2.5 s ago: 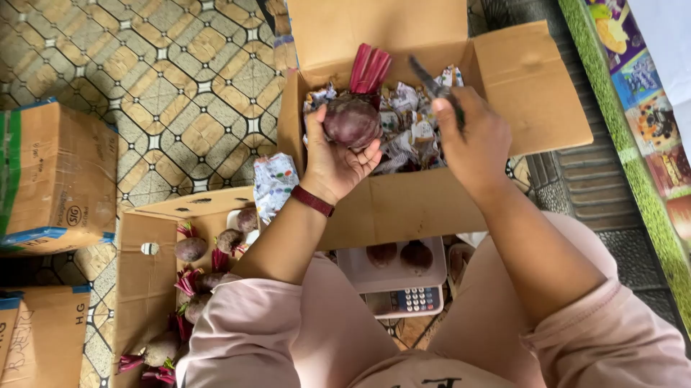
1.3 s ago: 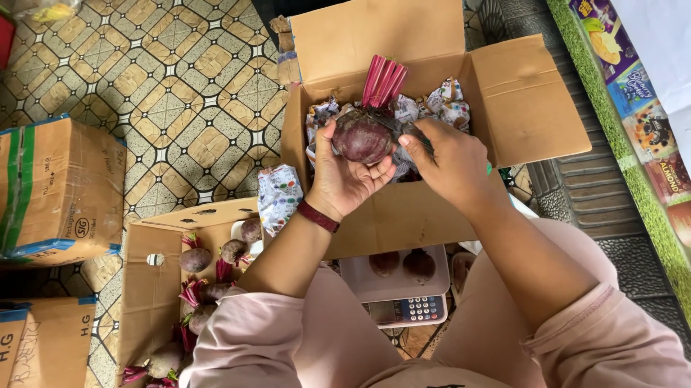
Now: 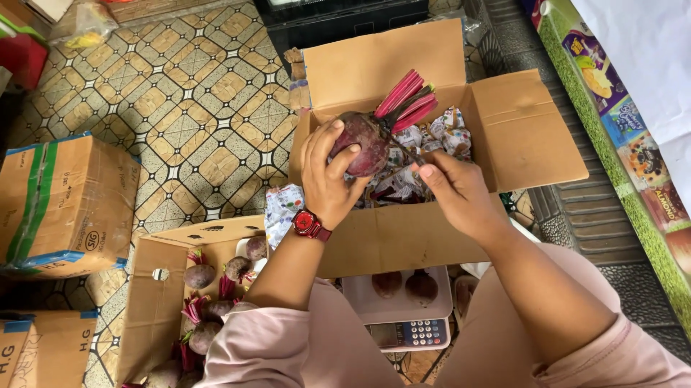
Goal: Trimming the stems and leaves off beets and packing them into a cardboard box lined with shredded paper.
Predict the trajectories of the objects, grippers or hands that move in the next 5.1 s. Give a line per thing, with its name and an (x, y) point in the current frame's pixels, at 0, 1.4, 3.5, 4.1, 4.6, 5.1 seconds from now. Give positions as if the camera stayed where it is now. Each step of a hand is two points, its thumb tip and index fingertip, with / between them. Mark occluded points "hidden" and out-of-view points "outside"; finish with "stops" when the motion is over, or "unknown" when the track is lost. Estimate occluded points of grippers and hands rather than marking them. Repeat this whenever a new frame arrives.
large purple beet with thick red stems: (362, 144) (385, 154) (191, 381) (213, 380) hidden hidden
green and clear utility knife: (421, 163) (433, 164) (488, 182) (380, 179) (491, 173) (483, 178)
left hand: (373, 159)/(354, 150) (390, 167)/(384, 141) (211, 371)/(181, 387) (209, 344)/(182, 349) (331, 155)/(316, 128) (370, 169)/(363, 171)
right hand: (426, 166)/(413, 174) (421, 157)/(423, 164) (473, 149)/(457, 143) (384, 198)/(354, 182) (456, 168)/(461, 162) (455, 173)/(464, 162)

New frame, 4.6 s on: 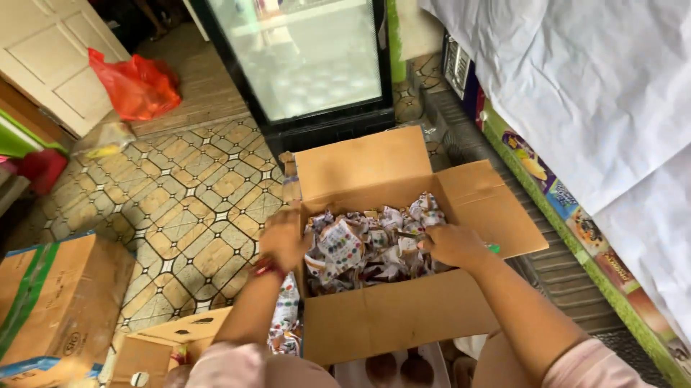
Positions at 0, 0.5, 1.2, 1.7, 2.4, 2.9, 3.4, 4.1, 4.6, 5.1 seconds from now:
green and clear utility knife: (453, 244) (445, 248) (436, 248) (446, 251) (446, 251) (443, 252) (439, 252) stops
left hand: (312, 235)/(299, 213) (350, 247)/(344, 248) (355, 269)/(346, 253) stops
right hand: (422, 241)/(427, 235) (420, 244)/(429, 235) (418, 249)/(428, 242) (419, 254)/(427, 249) (420, 252)/(427, 246) (420, 253)/(428, 246) (419, 256)/(428, 248) (416, 256)/(426, 246) stops

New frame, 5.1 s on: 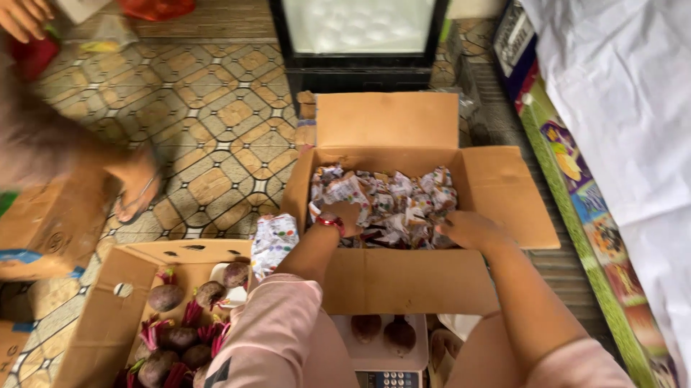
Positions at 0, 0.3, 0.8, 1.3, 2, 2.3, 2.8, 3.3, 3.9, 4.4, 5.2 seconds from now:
green and clear utility knife: (459, 226) (457, 222) (448, 219) (451, 219) (452, 219) (452, 218) (453, 220) (453, 200) (463, 195) (455, 201) (449, 204)
left hand: (363, 229)/(356, 210) (367, 231)/(361, 211) (361, 232)/(353, 215) (362, 231)/(353, 216) (361, 231)/(354, 217) (360, 230)/(352, 216) (359, 232)/(352, 219) (358, 233)/(351, 219) (373, 223)/(371, 205) (374, 222)/(373, 217) (373, 221)/(373, 214)
right hand: (438, 224)/(448, 221) (436, 216)/(441, 214) (434, 214)/(440, 211) (435, 215)/(441, 210) (433, 216)/(439, 213) (433, 216)/(440, 215) (434, 217)/(439, 217) (439, 194)/(447, 192) (452, 193)/(462, 196) (447, 201)/(456, 207) (444, 201)/(447, 201)

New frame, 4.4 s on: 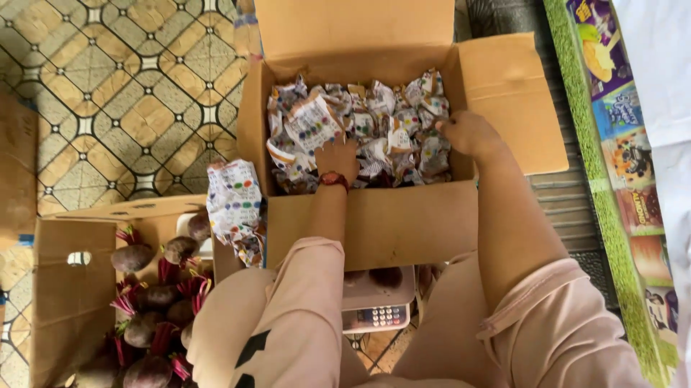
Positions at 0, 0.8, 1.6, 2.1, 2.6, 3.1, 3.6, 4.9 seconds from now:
green and clear utility knife: (448, 122) (440, 125) (569, 67) (553, 66) (568, 65) (535, 89) (414, 165) (410, 172)
paper wrapper with colorful dots: (425, 91) (425, 91) (425, 91) (429, 90) (435, 93) (425, 39) (374, 144) (360, 150)
left hand: (349, 155)/(348, 150) (348, 156)/(347, 146) (439, 118)/(439, 88) (440, 109)/(445, 98) (449, 118)/(417, 103) (445, 77)/(398, 63) (330, 153)/(344, 123) (354, 154)/(371, 129)
right hand: (438, 124)/(448, 128) (434, 124)/(438, 121) (590, 44)/(553, 57) (569, 49)/(541, 61) (586, 50)/(553, 59) (516, 62)/(512, 72) (376, 146)/(396, 144) (389, 143)/(394, 146)

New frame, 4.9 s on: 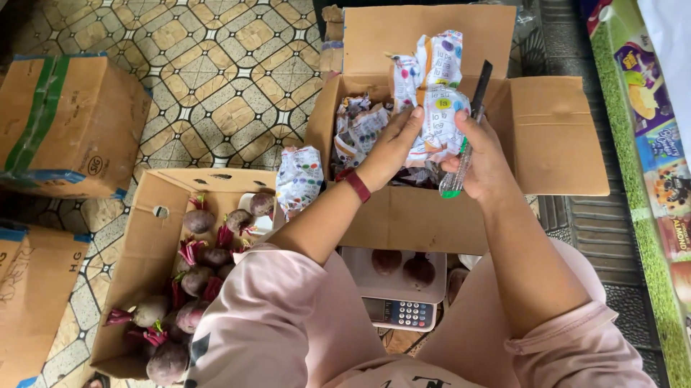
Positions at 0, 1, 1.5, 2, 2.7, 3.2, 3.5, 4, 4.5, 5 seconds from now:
green and clear utility knife: (465, 138) (496, 128) (492, 127) (457, 137) (445, 133) (445, 135) (446, 134) (444, 135) (451, 132) (481, 131)
dusty beet with pink stems and a green sprout: hidden (422, 116) (416, 113) (417, 123) (400, 128) (396, 127) (398, 127) (400, 132) (394, 128) (391, 106)
paper wrapper with colorful dots: (434, 106) (459, 113) (454, 133) (475, 117) stops
left hand: (431, 105)/(440, 101) (395, 101)/(418, 120) (413, 115)/(394, 95) (436, 120)/(419, 110) (400, 121)/(400, 112) (403, 126)/(404, 109) (405, 130)/(404, 113) (406, 126)/(404, 113) (416, 120)/(399, 112) (398, 113)/(382, 91)
right hand: (453, 110)/(455, 119) (484, 114)/(482, 117) (486, 92)/(476, 102) (429, 122)/(439, 119) (439, 131)/(435, 133) (438, 131)/(438, 135) (439, 133)/(439, 136) (438, 132)/(438, 137) (438, 130)/(450, 123) (496, 101)/(455, 110)

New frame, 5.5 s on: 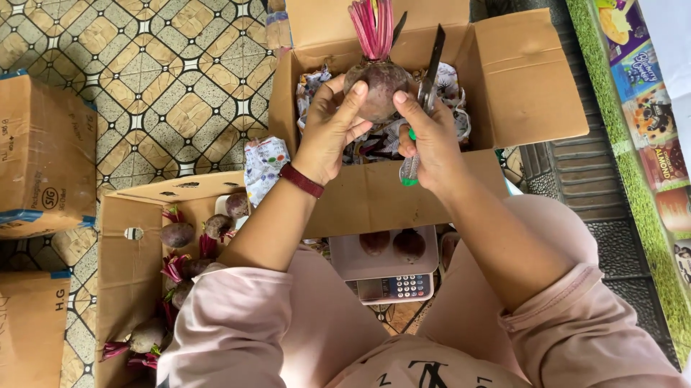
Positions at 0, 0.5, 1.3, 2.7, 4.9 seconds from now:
green and clear utility knife: (422, 106) (392, 117) (410, 111) (435, 73) hidden
dusty beet with pink stems and a green sprout: (379, 91) (346, 103) (355, 120) (338, 110) (171, 234)
left hand: (360, 86)/(359, 79) (363, 95)/(360, 87) (350, 99)/(359, 101) (316, 84)/(356, 96) (191, 230)/(155, 242)
right hand: (396, 95)/(400, 100) (370, 125)/(368, 95) (397, 114)/(397, 111) (433, 71)/(426, 81) (375, 126)/(362, 135)

